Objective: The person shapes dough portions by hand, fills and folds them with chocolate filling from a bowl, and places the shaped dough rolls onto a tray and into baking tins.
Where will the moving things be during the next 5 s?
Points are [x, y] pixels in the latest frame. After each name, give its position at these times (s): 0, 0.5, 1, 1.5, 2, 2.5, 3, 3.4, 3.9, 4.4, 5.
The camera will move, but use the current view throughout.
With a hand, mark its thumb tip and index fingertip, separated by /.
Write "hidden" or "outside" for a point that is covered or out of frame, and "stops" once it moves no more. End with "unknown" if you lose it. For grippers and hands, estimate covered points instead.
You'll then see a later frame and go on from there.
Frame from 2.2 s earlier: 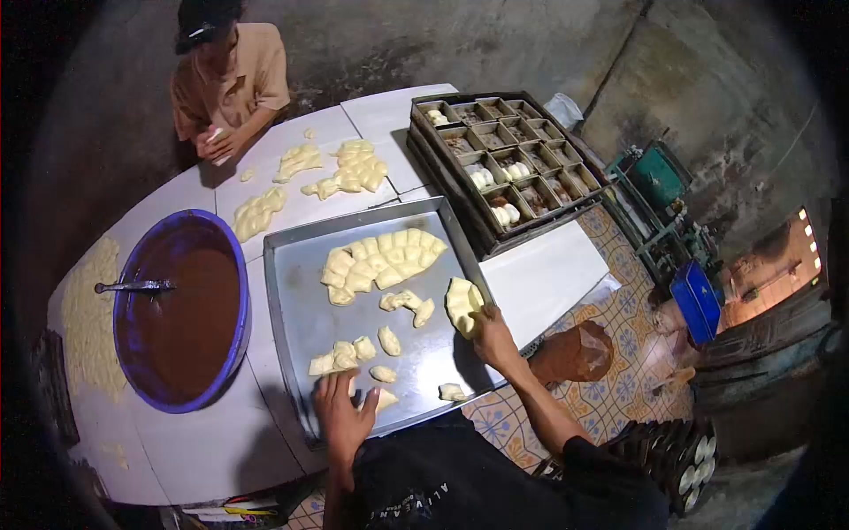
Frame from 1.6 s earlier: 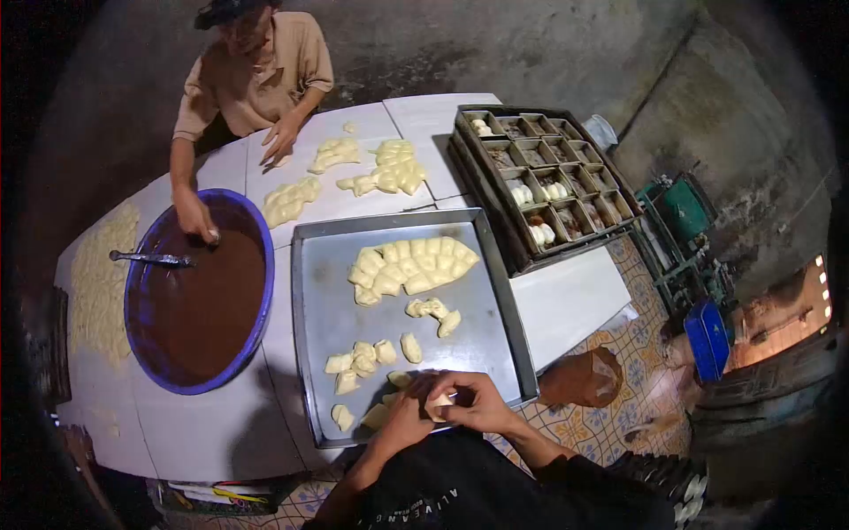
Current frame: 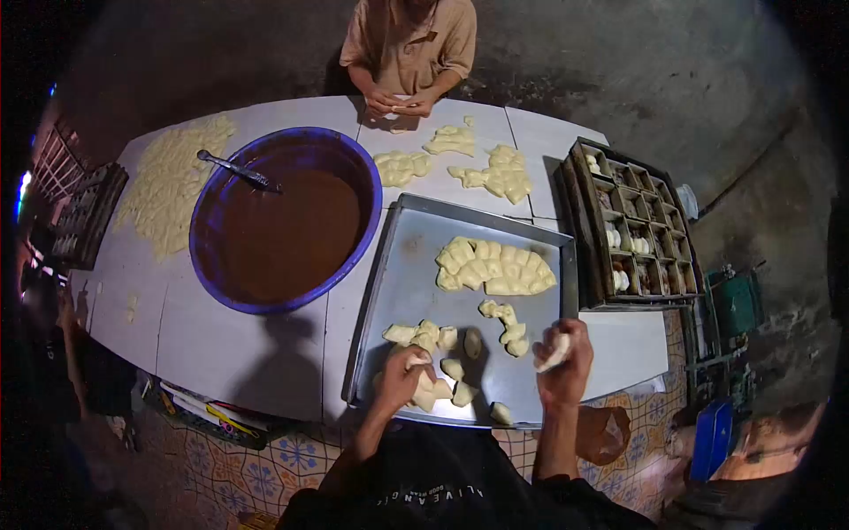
dough piece: hidden [440, 350] [434, 346] [407, 361] [442, 344] [441, 322] [424, 319] [411, 316] [432, 353] [410, 347] [410, 296]
left hand: [428, 359]/[431, 356] [429, 347]/[432, 329] [420, 341]/[419, 313] [388, 355]/[396, 318] [429, 350]/[427, 334] [318, 324]/[420, 302] [333, 232]/[317, 256] [404, 320]/[394, 301] [427, 346]/[426, 350] [398, 358]/[384, 329] [391, 340]/[394, 331]
right hand: [576, 328]/[565, 322] [443, 362]/[452, 335] [500, 368]/[506, 344] [497, 374]/[509, 353] [433, 344]/[428, 329] [413, 374]/[409, 312] [407, 348]/[415, 301] [418, 329]/[417, 319] [428, 351]/[426, 341] [415, 351]/[398, 326] [418, 353]/[414, 339]

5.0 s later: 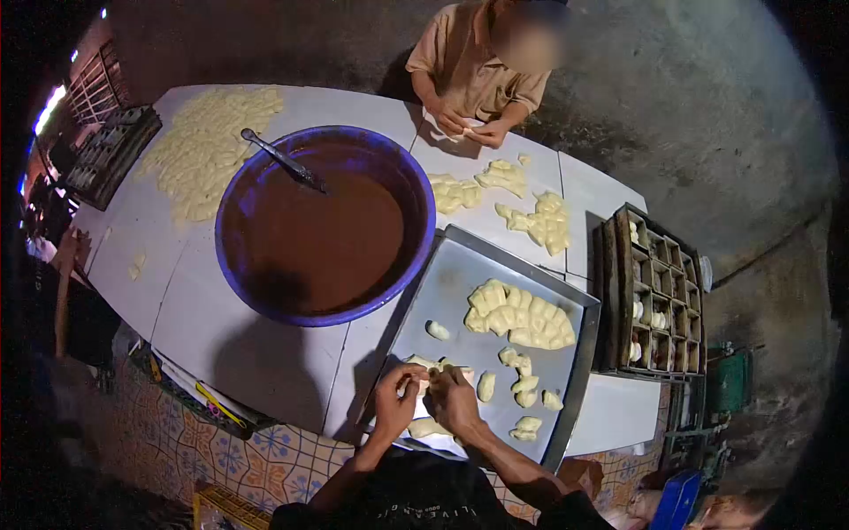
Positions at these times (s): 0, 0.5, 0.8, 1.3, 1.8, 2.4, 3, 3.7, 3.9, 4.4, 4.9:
dough piece: [423, 384] [445, 387] [449, 395] [347, 295] [421, 357] [442, 393] [430, 399] [446, 321] stops
dough piece: hidden hidden hidden hidden hidden hidden [465, 381] [457, 389] [455, 391] [445, 399] [368, 276]
left hand: [416, 376]/[421, 368] [438, 394]/[436, 386] [419, 387]/[440, 377] [377, 256]/[356, 280] [398, 335]/[417, 336] [444, 388]/[441, 387] [432, 398]/[427, 380] [401, 370]/[404, 362] [428, 385]/[432, 368] [441, 395]/[437, 385] [348, 240]/[368, 253]
right hand: [435, 389]/[434, 375] [451, 378]/[446, 371] [418, 411]/[422, 370] [447, 397]/[441, 336] [442, 360]/[431, 356] [443, 399]/[442, 388] [426, 396]/[417, 376] [464, 374]/[465, 348] [445, 395]/[450, 377] [465, 374]/[453, 363] [452, 419]/[442, 339]

